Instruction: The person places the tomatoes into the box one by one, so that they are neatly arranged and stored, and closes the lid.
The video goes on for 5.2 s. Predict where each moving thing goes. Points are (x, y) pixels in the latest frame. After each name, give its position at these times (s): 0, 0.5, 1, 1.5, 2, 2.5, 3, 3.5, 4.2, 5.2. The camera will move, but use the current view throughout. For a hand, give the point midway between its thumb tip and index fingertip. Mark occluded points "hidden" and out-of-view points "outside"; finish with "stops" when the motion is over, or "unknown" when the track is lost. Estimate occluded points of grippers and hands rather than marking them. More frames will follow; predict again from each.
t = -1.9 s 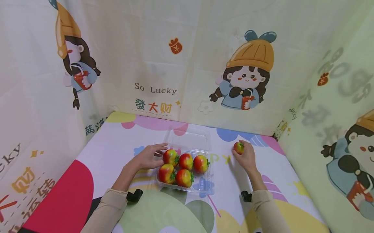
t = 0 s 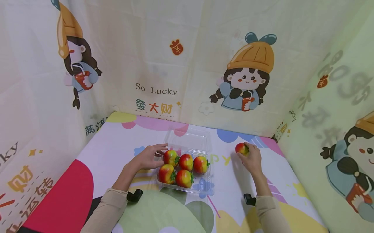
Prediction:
red and yellow tomato: (241, 150) (239, 151) (235, 154) (228, 156) (220, 160) (213, 166) (205, 174) (203, 176) (202, 179) (211, 176)
left hand: (165, 155) (165, 154) (165, 155) (165, 155) (165, 154) (165, 155) (165, 155) (165, 155) (164, 152) (164, 138)
right hand: (243, 149) (239, 152) (235, 154) (228, 157) (219, 162) (211, 168) (203, 177) (200, 178) (203, 175) (213, 144)

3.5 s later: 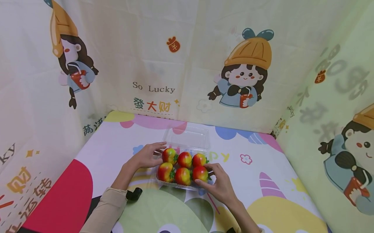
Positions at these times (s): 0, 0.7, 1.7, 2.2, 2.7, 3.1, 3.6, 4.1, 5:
red and yellow tomato: (200, 174) (200, 176) (211, 173) stops
clear plastic box with hinged lid: (185, 161) (185, 160) (185, 160) (185, 160) (185, 159) (186, 157) (188, 152) (189, 150) (188, 155)
left hand: (164, 153) (162, 151) (162, 136) (161, 132) (162, 134) (163, 132) (165, 126) (165, 124) (160, 140)
right hand: (199, 176) (202, 173) (211, 142) (212, 140) (210, 141) (211, 135) (214, 129) (215, 129) (225, 143)

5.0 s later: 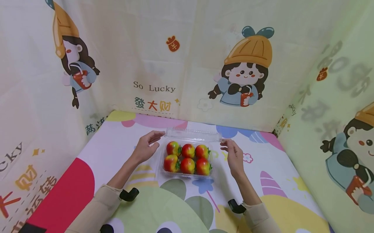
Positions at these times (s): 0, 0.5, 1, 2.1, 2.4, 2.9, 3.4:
left hand: (160, 139) (159, 148) (160, 156) (160, 176) stops
right hand: (225, 142) (221, 154) (218, 163) (213, 180) stops

